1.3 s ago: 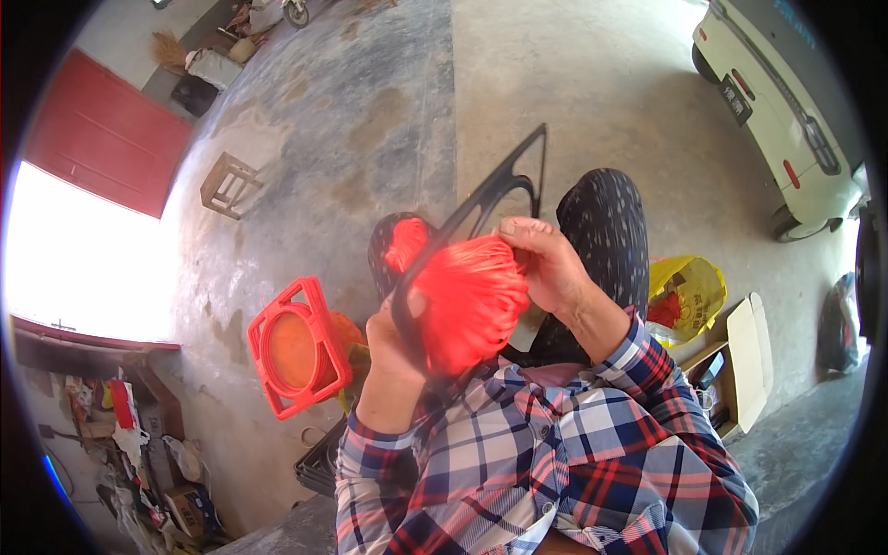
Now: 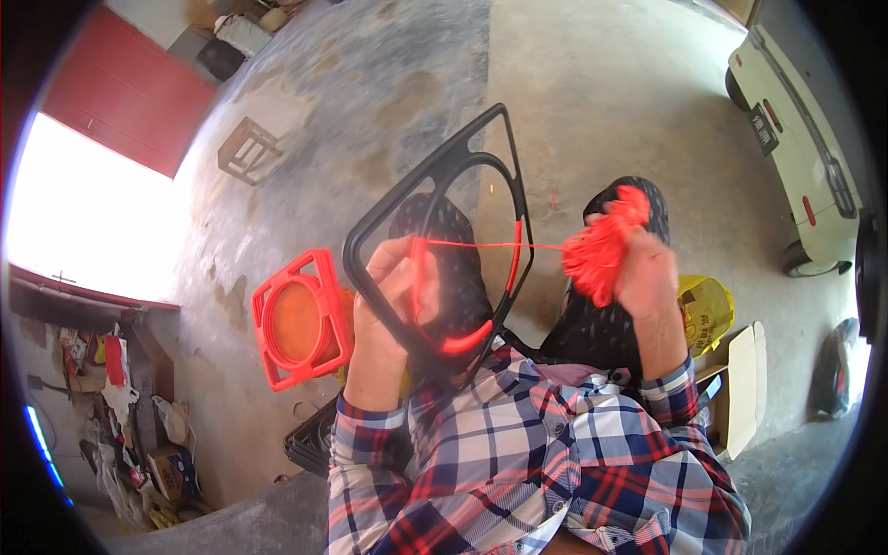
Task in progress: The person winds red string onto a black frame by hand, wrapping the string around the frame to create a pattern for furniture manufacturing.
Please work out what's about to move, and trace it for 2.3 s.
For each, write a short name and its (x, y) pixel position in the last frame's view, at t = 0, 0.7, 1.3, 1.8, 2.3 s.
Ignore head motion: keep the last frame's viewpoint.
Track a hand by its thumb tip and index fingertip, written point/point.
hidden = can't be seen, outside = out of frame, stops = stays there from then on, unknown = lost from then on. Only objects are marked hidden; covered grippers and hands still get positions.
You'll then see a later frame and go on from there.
black plastic frame: (447, 247) (544, 274) (442, 251) (467, 244) (553, 277)
bundle of red string: (605, 250) (523, 286) (684, 290) (516, 295) (503, 315)
left hand: (403, 260)/(416, 239) (467, 276)/(497, 268) (395, 264)/(402, 239) (393, 269)/(436, 240) (458, 281)/(499, 260)
right hand: (632, 222)/(612, 210) (543, 233)/(507, 224) (727, 221)/(692, 253) (535, 291)/(509, 238) (541, 250)/(499, 243)

